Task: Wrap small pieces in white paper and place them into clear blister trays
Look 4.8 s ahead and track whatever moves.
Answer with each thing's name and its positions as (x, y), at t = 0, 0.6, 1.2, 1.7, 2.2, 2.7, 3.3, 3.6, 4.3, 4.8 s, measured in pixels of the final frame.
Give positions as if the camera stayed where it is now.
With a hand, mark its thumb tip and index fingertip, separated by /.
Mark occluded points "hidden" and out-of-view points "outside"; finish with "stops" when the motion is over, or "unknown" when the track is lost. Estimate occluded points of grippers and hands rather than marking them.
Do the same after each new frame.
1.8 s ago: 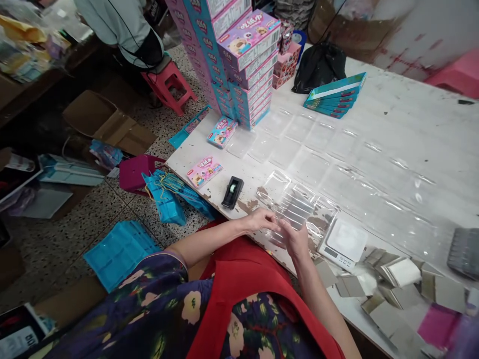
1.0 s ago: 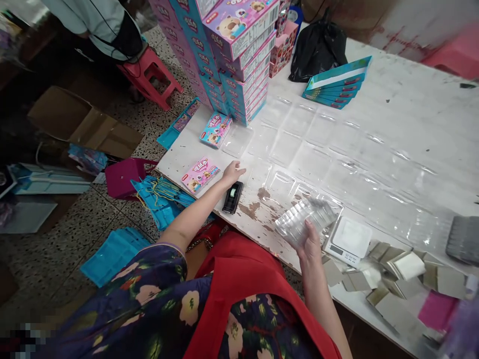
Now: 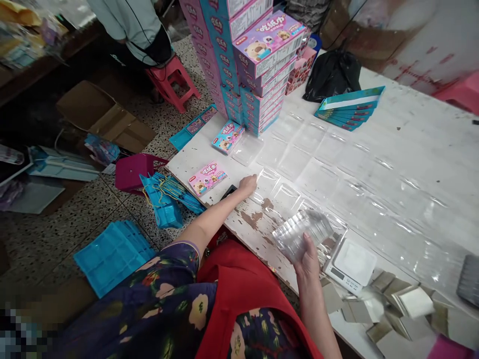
stack of clear blister trays: (302, 234) (293, 227) (287, 219) (293, 220) (290, 218) (282, 213) (281, 215) (283, 218) (292, 222) (283, 226)
black tape dispenser: (229, 192) (229, 192) (229, 192) (229, 192) (229, 192) (221, 188) (203, 176) stops
small pink product box: (207, 178) (207, 178) (208, 143) (227, 132) (215, 123) stops
clear blister tray: hidden hidden hidden hidden hidden hidden hidden hidden (234, 179) (244, 178)
left hand: (257, 184)/(256, 180) (237, 163)/(235, 153) (214, 161)/(201, 139) (230, 146)/(221, 126) (221, 141)/(211, 122) (225, 193)/(219, 176) (263, 214)/(264, 215) (271, 230)/(270, 231) (229, 179)/(222, 180) (236, 175)/(232, 168)
right hand: (305, 232)/(302, 229) (295, 225)/(293, 223) (288, 216)/(288, 214) (295, 218)/(294, 217) (291, 217)/(291, 216) (284, 211)/(283, 210) (274, 216)/(278, 212) (274, 223)/(282, 216) (291, 221)/(293, 218) (280, 226)/(282, 221)

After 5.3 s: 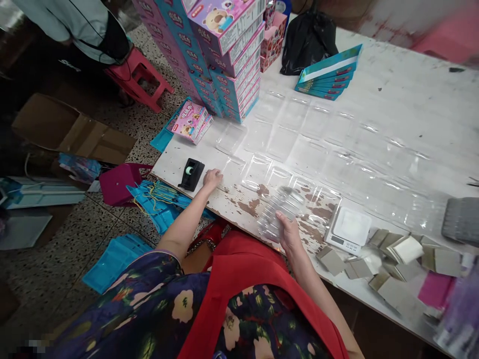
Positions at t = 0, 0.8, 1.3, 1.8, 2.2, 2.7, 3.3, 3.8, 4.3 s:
stack of clear blister trays: (281, 212) (285, 225) (326, 265) (381, 289) (368, 284) (361, 282) (351, 274) (361, 274) (350, 276)
clear blister tray: hidden hidden hidden (313, 250) (308, 248) (321, 245) stops
clear blister tray: hidden hidden hidden hidden hidden hidden hidden (339, 298) (295, 251)
left hand: (223, 175)/(221, 173) (278, 239)/(275, 241) (322, 286)/(308, 279) (301, 250)/(290, 247) (298, 241)/(293, 236) (349, 299)/(342, 302) (344, 294)/(332, 290) (292, 252)/(280, 249) (273, 228)/(268, 227)
right hand: (277, 212)/(278, 210) (274, 226)/(288, 213) (316, 272)/(319, 253) (381, 292)/(379, 281) (366, 288)/(362, 275) unknown

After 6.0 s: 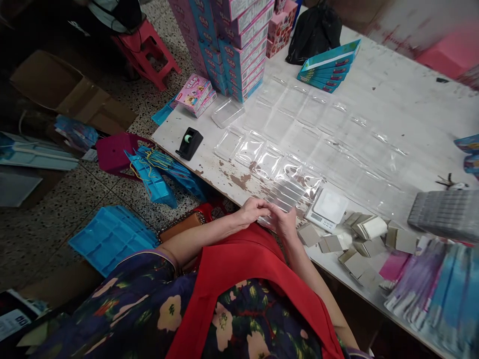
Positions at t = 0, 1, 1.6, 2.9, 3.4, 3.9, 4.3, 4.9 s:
stack of clear blister trays: (283, 203) (294, 206) (286, 206) (277, 197) (293, 192) (276, 197) (270, 188) (251, 181)
left hand: (270, 213)/(271, 212) (233, 187)/(231, 188) (233, 188)/(227, 190) (267, 207)/(261, 206) (216, 177)/(210, 180) (226, 173)/(224, 172) (238, 177)/(240, 175) (241, 183)/(235, 185)
right hand: (271, 204)/(277, 196) (291, 206)/(294, 199) (283, 206)/(287, 199) (264, 197)/(274, 189) (286, 191)/(291, 186) (271, 194)/(276, 189) (261, 190)/(268, 184) (248, 180)/(256, 175)

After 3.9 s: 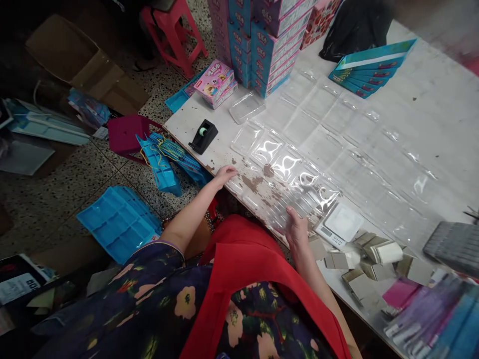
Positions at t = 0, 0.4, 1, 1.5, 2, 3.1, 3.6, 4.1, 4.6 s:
stack of clear blister trays: (292, 209) (287, 199) (269, 190) (275, 185) (258, 180) (278, 181) (272, 181) (270, 179) (264, 166)
black tape dispenser: (204, 137) (204, 137) (204, 137) (204, 137) (204, 137) (204, 137) (204, 137) (203, 131) (189, 125)
clear blister tray: hidden hidden hidden (215, 159) (224, 165) stops
left hand: (239, 173)/(236, 171) (253, 182)/(255, 179) (259, 192)/(251, 192) (206, 154)/(205, 156) (260, 199)/(252, 197) (220, 157)/(217, 156) (226, 160)/(225, 150) (205, 138)/(197, 125) (249, 171)/(250, 170)
right hand: (288, 206)/(292, 199) (278, 200)/(284, 193) (266, 189)/(273, 183) (269, 185)/(275, 180) (255, 186)/(257, 182) (281, 188)/(283, 185) (274, 186)/(277, 182) (270, 183)/(275, 181) (258, 167)/(267, 164)

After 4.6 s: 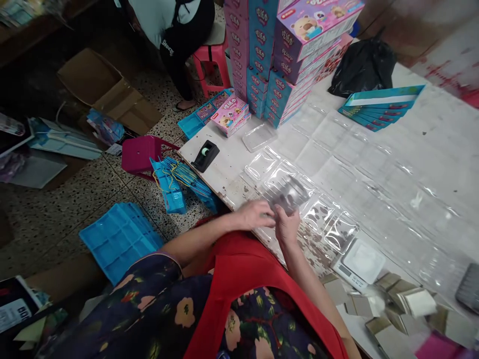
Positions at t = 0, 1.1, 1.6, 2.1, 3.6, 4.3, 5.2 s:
stack of clear blister trays: (283, 203) (295, 200) (290, 204) (290, 205) (305, 205) (294, 197) (307, 206)
left hand: (267, 208)/(268, 206) (224, 155)/(218, 156) (228, 155)/(228, 150) (234, 151)/(234, 144) (286, 221)/(281, 224) (276, 200)/(270, 190) (291, 210)/(285, 199)
right hand: (277, 205)/(284, 199) (291, 203)/(300, 199) (287, 206)/(296, 201) (286, 209)/(296, 204) (290, 210)/(301, 206) (294, 203)/(299, 194) (300, 218)/(302, 212)

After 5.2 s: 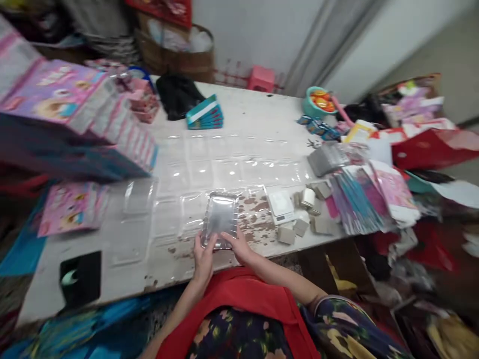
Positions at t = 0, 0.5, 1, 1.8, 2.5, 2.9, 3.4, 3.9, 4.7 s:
stack of clear blister trays: (220, 220) (281, 213) (331, 198) (336, 170) (338, 153) stops
stack of white paper squares: (308, 196) (308, 196) (308, 196) (308, 196) (308, 196) (308, 196) (311, 195) (308, 195) (336, 213)
left hand: (213, 235)/(206, 228) (279, 225)/(268, 223) (332, 208)/(321, 203) unknown
right hand: (224, 234)/(225, 223) (295, 222)/(290, 212) (348, 218)/(336, 212) (344, 234)/(336, 232) (333, 222)/(326, 221) (328, 215)/(323, 212) (323, 202)/(319, 197) (314, 202)/(310, 197) (350, 205)/(325, 199)

